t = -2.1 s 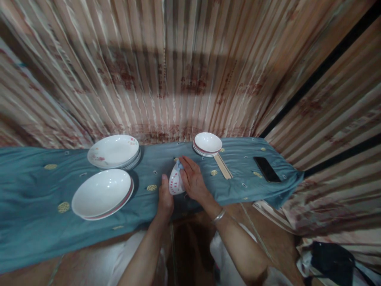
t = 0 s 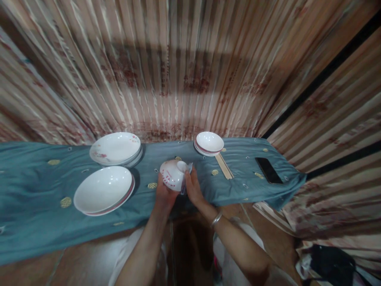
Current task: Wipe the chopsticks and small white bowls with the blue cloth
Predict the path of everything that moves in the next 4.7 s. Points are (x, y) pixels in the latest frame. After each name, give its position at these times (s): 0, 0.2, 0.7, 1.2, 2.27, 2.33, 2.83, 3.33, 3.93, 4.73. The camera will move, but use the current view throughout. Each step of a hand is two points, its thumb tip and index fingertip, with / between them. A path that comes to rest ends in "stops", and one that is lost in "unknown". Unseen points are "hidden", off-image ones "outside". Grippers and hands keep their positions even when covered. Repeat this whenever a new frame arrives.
small white floral bowl: (173, 175) (173, 174) (173, 173) (175, 171) (181, 174) (182, 176) (188, 176) (183, 175) (177, 175) (175, 172)
blue cloth: (187, 176) (187, 174) (180, 178) (170, 182) (176, 176) (179, 167) (195, 160) (196, 168) (192, 166) (181, 177)
left hand: (162, 170)/(171, 163) (161, 171)/(171, 163) (161, 171)/(172, 163) (162, 174)/(171, 167) (170, 170)/(180, 170) (171, 170)/(182, 172) (179, 173)/(183, 174) (170, 171)/(177, 165) (165, 172)/(175, 164) (163, 172)/(173, 163)
right hand: (187, 171)/(189, 164) (182, 177)/(190, 166) (177, 187)/(185, 169) (177, 189)/(170, 175) (180, 177)/(174, 164) (183, 174)/(178, 161) (195, 159)/(189, 155) (195, 160)/(189, 159) (191, 168)/(191, 161) (180, 187)/(184, 168)

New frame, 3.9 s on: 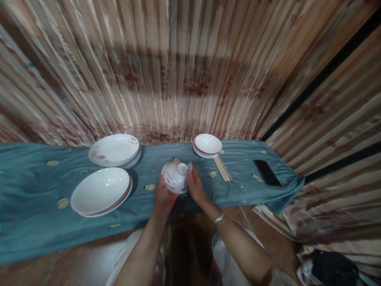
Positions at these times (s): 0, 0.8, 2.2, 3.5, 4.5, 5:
blue cloth: (190, 168) (179, 179) (180, 165) (186, 172) (186, 177) (184, 177)
right hand: (189, 170)/(189, 163) (177, 189)/(182, 170) (182, 169)/(180, 157) (191, 178)/(185, 168) (191, 178)/(183, 172) (189, 183)/(183, 180)

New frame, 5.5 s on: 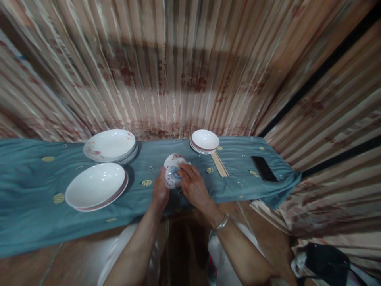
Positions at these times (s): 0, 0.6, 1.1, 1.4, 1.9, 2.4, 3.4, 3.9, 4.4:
small white floral bowl: (174, 170) (176, 171) (173, 170) (178, 165) (179, 169) (183, 174) (200, 152) (210, 135) (207, 138)
blue cloth: (176, 172) (189, 169) (185, 177) (182, 184) (188, 186) (196, 187) (216, 164) (220, 153) (216, 153)
left hand: (164, 166)/(174, 168) (167, 166)/(175, 168) (161, 164)/(172, 163) (172, 165)/(177, 172) (183, 174)/(185, 179) (190, 185)/(190, 189) (190, 157)/(184, 150) (199, 140)/(196, 133) (195, 139)/(194, 136)
right hand: (183, 179)/(176, 174) (194, 168)/(188, 164) (189, 172)/(186, 173) (184, 176)/(184, 180) (187, 178)/(187, 184) (193, 171)/(195, 176) (216, 154)/(213, 158) (222, 144)/(219, 142) (219, 144)/(216, 143)

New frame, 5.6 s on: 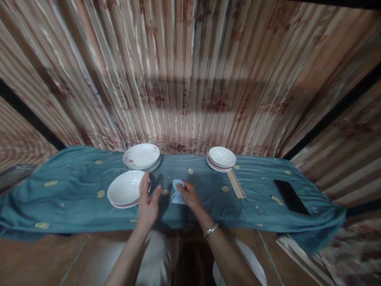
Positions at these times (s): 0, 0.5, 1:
blue cloth: (178, 191) (151, 193) (149, 193)
left hand: (159, 185)/(149, 171) (114, 197)/(112, 191) (113, 196)/(111, 189)
right hand: (177, 184)/(177, 189) (147, 187)/(149, 188) (148, 187)/(148, 188)

